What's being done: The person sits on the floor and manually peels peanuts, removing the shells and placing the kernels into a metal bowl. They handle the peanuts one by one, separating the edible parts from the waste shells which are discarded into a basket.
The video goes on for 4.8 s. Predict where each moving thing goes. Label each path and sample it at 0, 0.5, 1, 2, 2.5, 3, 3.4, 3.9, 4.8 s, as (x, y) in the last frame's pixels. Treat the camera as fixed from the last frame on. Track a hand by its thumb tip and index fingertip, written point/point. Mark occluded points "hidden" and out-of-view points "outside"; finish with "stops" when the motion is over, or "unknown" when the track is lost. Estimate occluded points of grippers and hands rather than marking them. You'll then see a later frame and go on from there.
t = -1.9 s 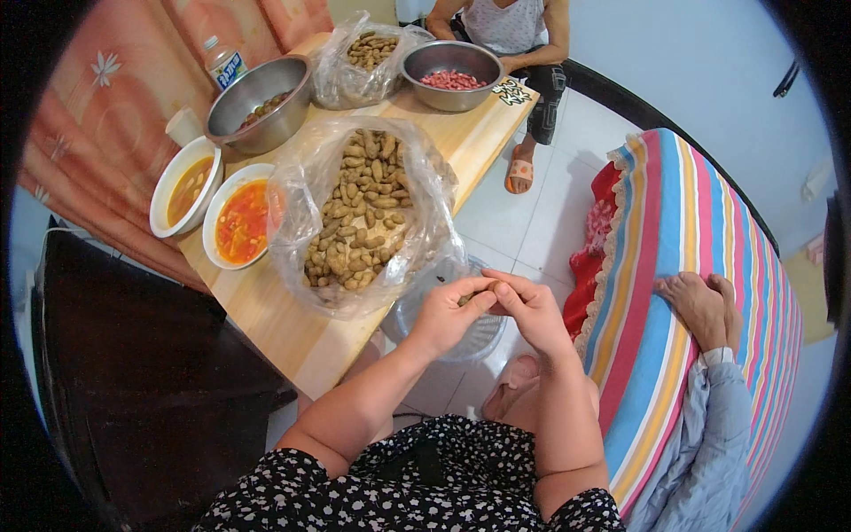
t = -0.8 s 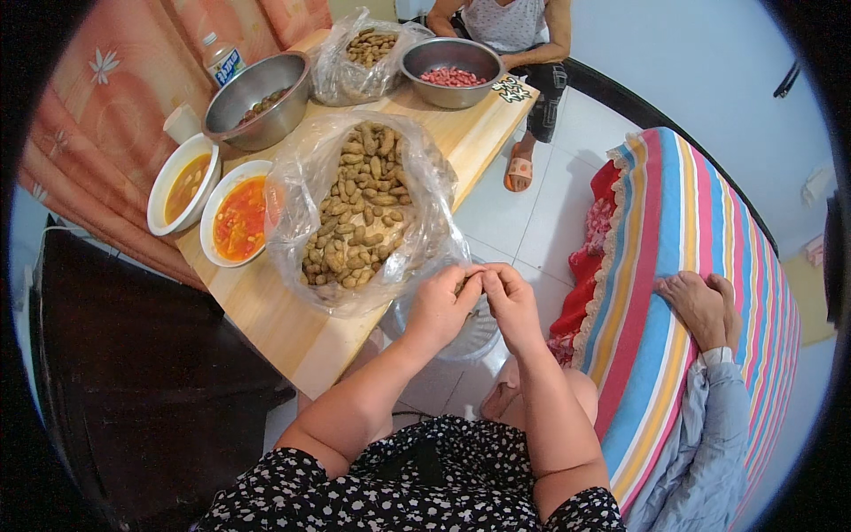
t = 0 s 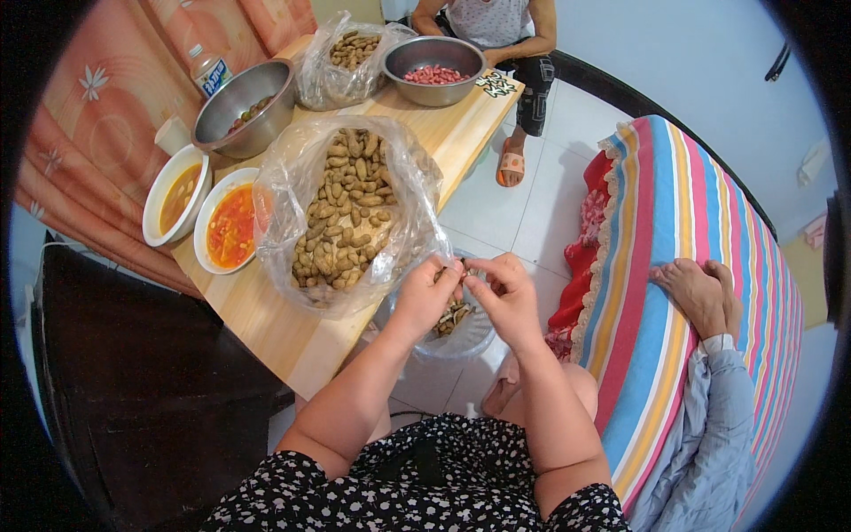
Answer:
peanut in shell: hidden hidden (447, 279) (474, 271) (479, 268) (486, 286) (479, 271) stops
handful of unshelled peanuts: (440, 275) (437, 277) (445, 293) (443, 276) (447, 278) (457, 293) (451, 280) (447, 279) (449, 287)
left hand: (458, 261)/(461, 272) (455, 263)/(457, 278) (439, 254)/(458, 262) (465, 269)/(470, 272) (473, 274)/(478, 258) (480, 293)/(487, 279) (474, 274)/(480, 268) (470, 272)/(479, 267) (476, 282)/(486, 272)
right hand: (472, 280)/(475, 260) (475, 280)/(480, 271) (460, 294)/(462, 280) (485, 267)/(475, 262) (494, 263)/(476, 267) (465, 292)/(466, 261) (471, 271)/(472, 247) (486, 270)/(477, 256) (474, 280)/(462, 264)

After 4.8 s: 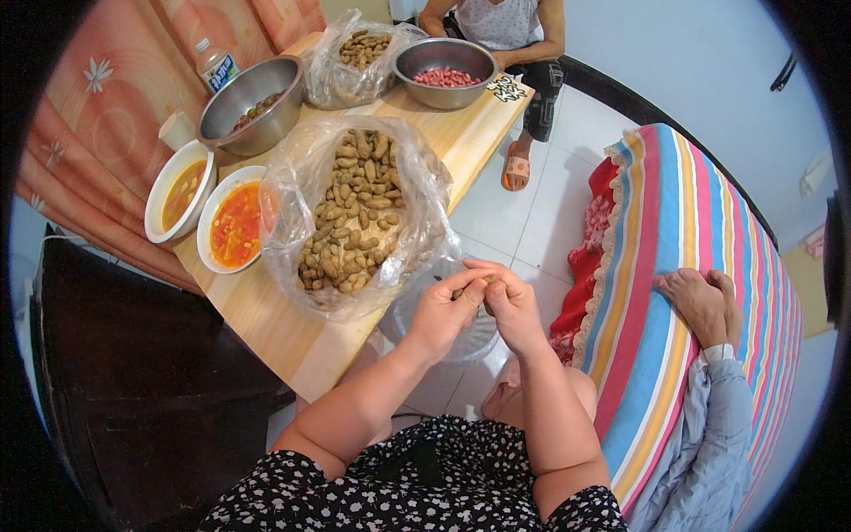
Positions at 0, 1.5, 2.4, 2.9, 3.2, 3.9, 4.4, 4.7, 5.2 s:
left hand: (485, 288)/(494, 279) (473, 280)/(477, 266) (473, 277)/(477, 267) (477, 275)/(483, 261) (480, 276)/(487, 273) (486, 283)/(489, 271) (479, 277)/(485, 273) (476, 271)/(484, 268) (469, 274)/(475, 278)
right hand: (483, 286)/(471, 270) (498, 269)/(488, 282) (488, 271)/(470, 264) (485, 276)/(484, 267) (494, 275)/(487, 272) (496, 274)/(487, 281) (494, 278)/(486, 283) (504, 261)/(488, 271) (476, 272)/(462, 280)

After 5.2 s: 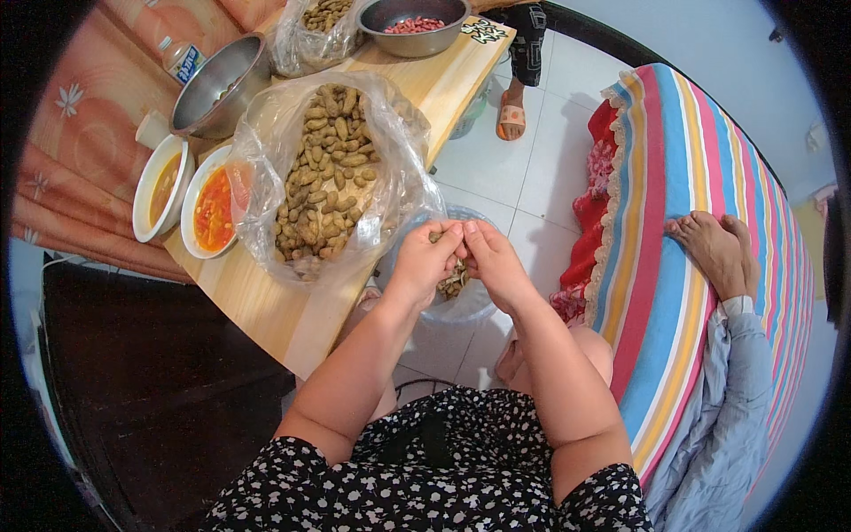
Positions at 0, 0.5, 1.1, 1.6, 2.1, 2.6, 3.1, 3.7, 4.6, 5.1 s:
light blue plastic waste basket: (447, 263) (447, 263) (447, 263) (451, 269) (448, 240) (474, 195) (480, 186) stops
handful of unshelled peanuts: (436, 237) hidden hidden hidden hidden hidden hidden hidden (560, 222) (454, 263)
handful of red peanut kernels: hidden hidden hidden (513, 272) (560, 270) (579, 276) (582, 287) hidden hidden (509, 230)
left hand: (459, 226)/(467, 231) (459, 240)/(468, 242) (452, 259)/(459, 261) (448, 323)/(443, 330) (418, 276)/(416, 284) (457, 249)/(458, 259) (463, 305)/(456, 300) (496, 247)/(483, 249) (572, 217)/(569, 204) (449, 239)/(461, 246)
right hand: (467, 224)/(454, 234) (474, 242)/(457, 248) (471, 271)/(459, 252) (515, 255)/(504, 251) (564, 257)/(556, 253) (584, 264)/(576, 260) (591, 279)/(587, 273) (580, 286)/(577, 279) (568, 220)/(559, 213) (511, 209)/(505, 205)

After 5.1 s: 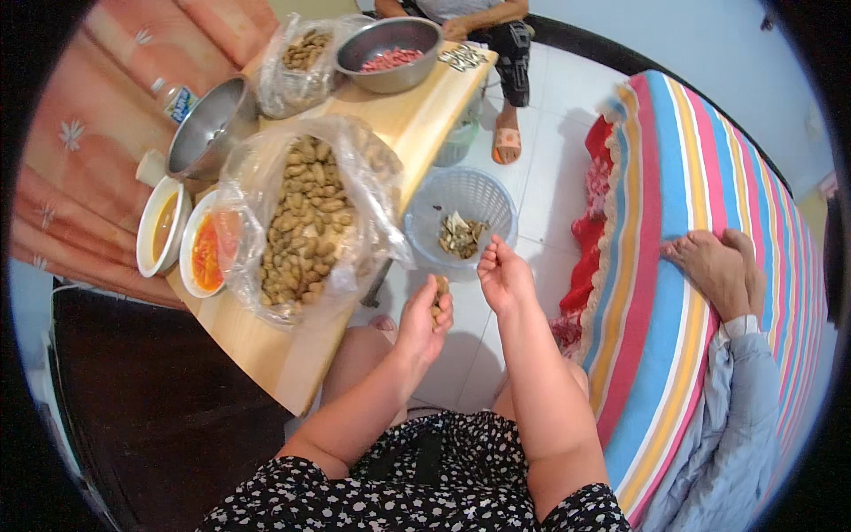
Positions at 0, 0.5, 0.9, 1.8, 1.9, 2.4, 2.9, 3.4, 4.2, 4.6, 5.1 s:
light blue plastic waste basket: (460, 219) (460, 219) (460, 219) (460, 219) (460, 219) (460, 219) (467, 220) (469, 228) (484, 307) stops
peanut in shell: hidden hidden hidden (479, 254) (478, 253) (474, 217) hidden hidden hidden (476, 312) (466, 297)
handful of unshelled peanuts: (437, 301) hidden hidden (452, 275) (450, 277) (447, 284) (444, 289) (442, 295) (459, 295) (452, 322) (454, 318)
handful of red peanut kernels: (497, 262) (481, 169) hidden hidden hidden hidden hidden hidden hidden hidden hidden
left hand: (432, 277)/(445, 284) (439, 244)/(451, 245) (442, 247)/(453, 242) (473, 262)/(473, 261) (472, 262)/(472, 264) (443, 244)/(452, 245) (435, 272)/(442, 264) (435, 272)/(449, 275) (446, 293)/(458, 286) (469, 323)/(473, 311) (463, 309)/(469, 308)
right hand: (498, 241)/(492, 237) (489, 154)/(476, 149) (441, 11)/(427, 40) (484, 262)/(483, 252) (483, 261)/(481, 253) (483, 228)/(482, 223) (491, 254)/(494, 261) (490, 263)/(491, 270) (499, 302)/(504, 305) (480, 317)/(485, 307) (478, 306)/(478, 296)

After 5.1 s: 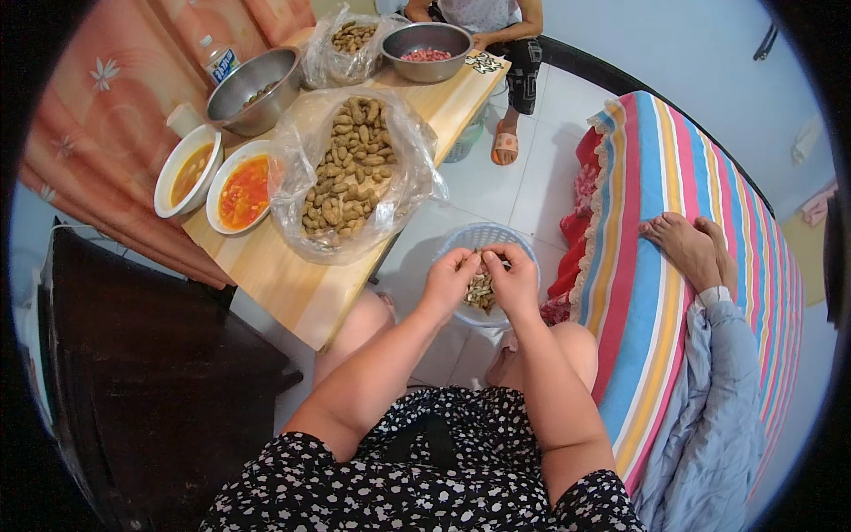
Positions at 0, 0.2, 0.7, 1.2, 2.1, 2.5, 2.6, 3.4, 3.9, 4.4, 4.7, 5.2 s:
peanut in shell: hidden hidden (469, 255) (477, 247) (485, 235) (487, 236) (489, 237) (480, 229) stops
left hand: (477, 261)/(481, 261) (473, 244)/(482, 252) (464, 237)/(475, 235) (468, 227)/(484, 228) (476, 232)/(485, 235) (478, 237)/(486, 242) (478, 238)/(484, 245) (477, 239)/(486, 231) (479, 241)/(483, 233) (469, 240)/(479, 241) (470, 227)/(480, 227) (476, 235)/(477, 231)
right hand: (490, 259)/(489, 252) (493, 248)/(490, 242) (487, 257)/(486, 242) (480, 252)/(484, 239) (487, 240)/(490, 235) (487, 243)/(489, 240) (487, 242)/(490, 241) (485, 237)/(485, 213) (477, 237)/(472, 224) (480, 234)/(472, 231) (484, 225)/(472, 217) (486, 235)/(482, 227)

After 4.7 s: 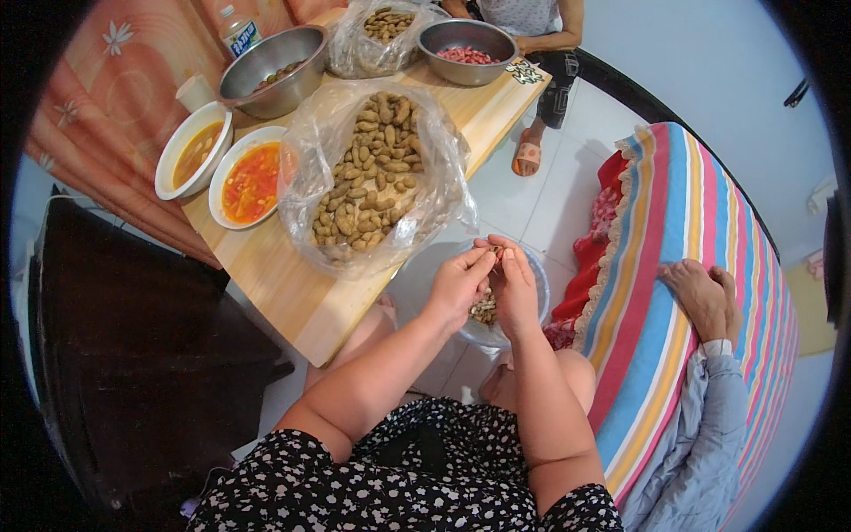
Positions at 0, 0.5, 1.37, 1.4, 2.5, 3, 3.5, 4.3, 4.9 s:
light blue plastic waste basket: (495, 294) (495, 294) (495, 294) (495, 294) (490, 291) (467, 325) (458, 345) stops
peanut in shell: hidden hidden hidden hidden hidden hidden hidden (466, 366) (481, 350)
left hand: (491, 252)/(500, 252) (495, 260)/(496, 255) (484, 258)/(484, 249) (483, 257)/(483, 249) (450, 337)/(464, 326) (434, 369)/(435, 367) (464, 350)/(479, 344) (454, 359)/(467, 353) (451, 359)/(462, 337)
right hand: (506, 251)/(493, 241) (505, 260)/(500, 250) (507, 262)/(498, 259) (508, 262)/(498, 260) (560, 309)/(551, 300) (546, 311)/(538, 303) (515, 335)/(509, 327) (468, 375)/(471, 361) (491, 358)/(484, 346)

